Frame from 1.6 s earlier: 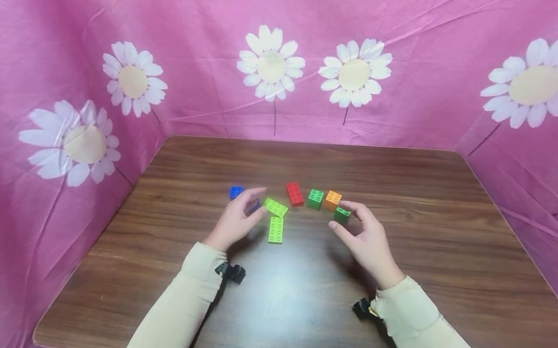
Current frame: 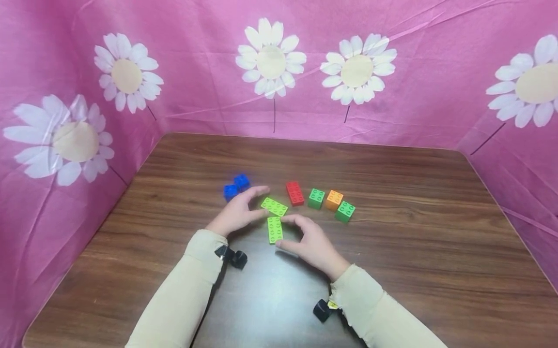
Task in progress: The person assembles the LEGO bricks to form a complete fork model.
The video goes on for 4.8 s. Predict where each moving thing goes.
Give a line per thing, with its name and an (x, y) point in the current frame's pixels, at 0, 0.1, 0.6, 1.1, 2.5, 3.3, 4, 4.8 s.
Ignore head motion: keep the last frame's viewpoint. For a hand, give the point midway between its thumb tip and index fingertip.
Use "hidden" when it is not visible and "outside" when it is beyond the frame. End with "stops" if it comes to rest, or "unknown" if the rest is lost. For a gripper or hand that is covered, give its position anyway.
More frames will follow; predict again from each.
lime green flat 2x4 brick: (275, 207) (274, 207) (275, 208) (276, 207) (277, 208) (274, 210) (272, 214) (280, 236)
lime green flat 2x4 brick: (276, 230) (275, 230) (275, 231) (274, 233) (274, 234) (287, 234) (298, 238) (316, 242)
left hand: (274, 200) (274, 202) (273, 205) (272, 204) (274, 206) (269, 209) (267, 215) (275, 236)
right hand: (283, 233) (282, 234) (279, 242) (281, 242) (281, 243) (297, 240) (309, 243) (328, 246)

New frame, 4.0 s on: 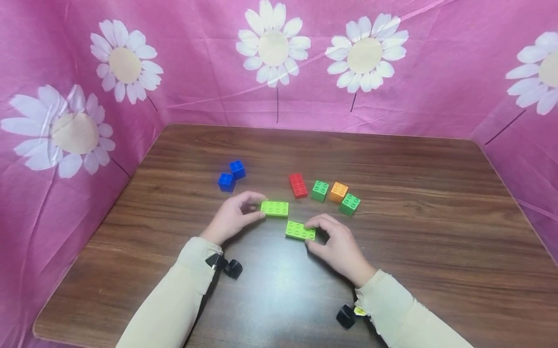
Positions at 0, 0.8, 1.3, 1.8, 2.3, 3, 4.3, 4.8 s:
lime green flat 2x4 brick: (275, 208) (282, 230) (286, 232) (289, 235) stops
lime green flat 2x4 brick: (301, 232) (319, 237) stops
left hand: (269, 209) (277, 230) (281, 234) (285, 238) stops
right hand: (312, 237) (332, 241) (331, 242) (330, 241) (331, 241) (330, 242) (352, 220) (353, 193)

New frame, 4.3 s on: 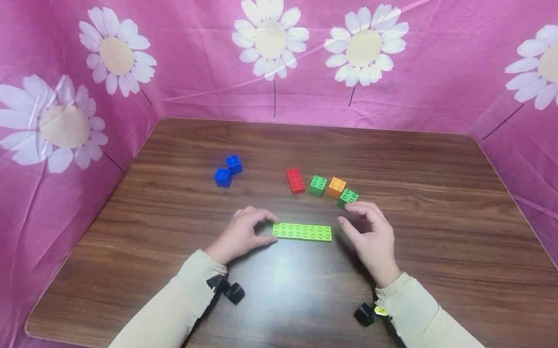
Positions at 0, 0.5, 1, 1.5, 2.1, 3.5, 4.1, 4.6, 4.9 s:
orange square brick: (336, 188) (336, 188) (336, 186) (346, 179) (348, 187) (306, 224) stops
right hand: (350, 216) (351, 188) (345, 185) (352, 176) (356, 187) (310, 226) (306, 227) (304, 228) (309, 227)

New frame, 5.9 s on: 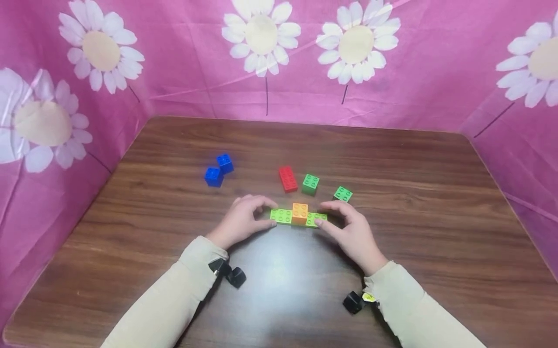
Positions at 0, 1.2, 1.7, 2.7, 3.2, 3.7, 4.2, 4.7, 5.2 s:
green square brick: (343, 195) (342, 197) (344, 198) (326, 215) (323, 215) (324, 216) (331, 217) stops
left hand: (281, 217) (281, 218) (281, 219) (281, 218) (281, 217) (283, 218) (284, 212) (292, 193) (307, 186)
right hand: (326, 214) (352, 192) (351, 197) (329, 216) (325, 217) (328, 219) stops

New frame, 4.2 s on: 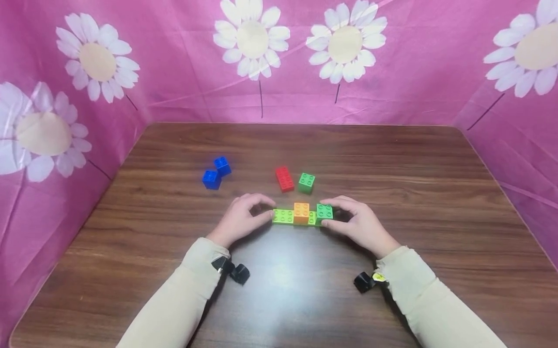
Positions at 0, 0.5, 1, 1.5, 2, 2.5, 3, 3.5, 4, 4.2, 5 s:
green square brick: (306, 183) (306, 183) (306, 183) (306, 182) (307, 182) (304, 184) (295, 190) (286, 197) (281, 198) (278, 198) (276, 203)
red flat 2x4 brick: (284, 179) (284, 179) (285, 179) (287, 176) (285, 165) (287, 171) stops
left hand: (280, 211) (286, 192) (301, 185) (308, 180) (314, 180) (311, 182) (302, 187) (292, 195) (287, 197) (284, 198) (281, 202)

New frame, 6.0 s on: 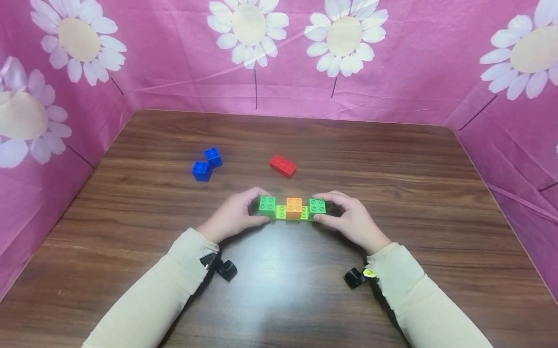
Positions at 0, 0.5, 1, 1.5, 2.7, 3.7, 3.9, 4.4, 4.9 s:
left hand: (275, 211) (276, 213) (278, 213) (279, 215) (273, 199) (239, 169) (239, 168) (244, 174) (266, 168)

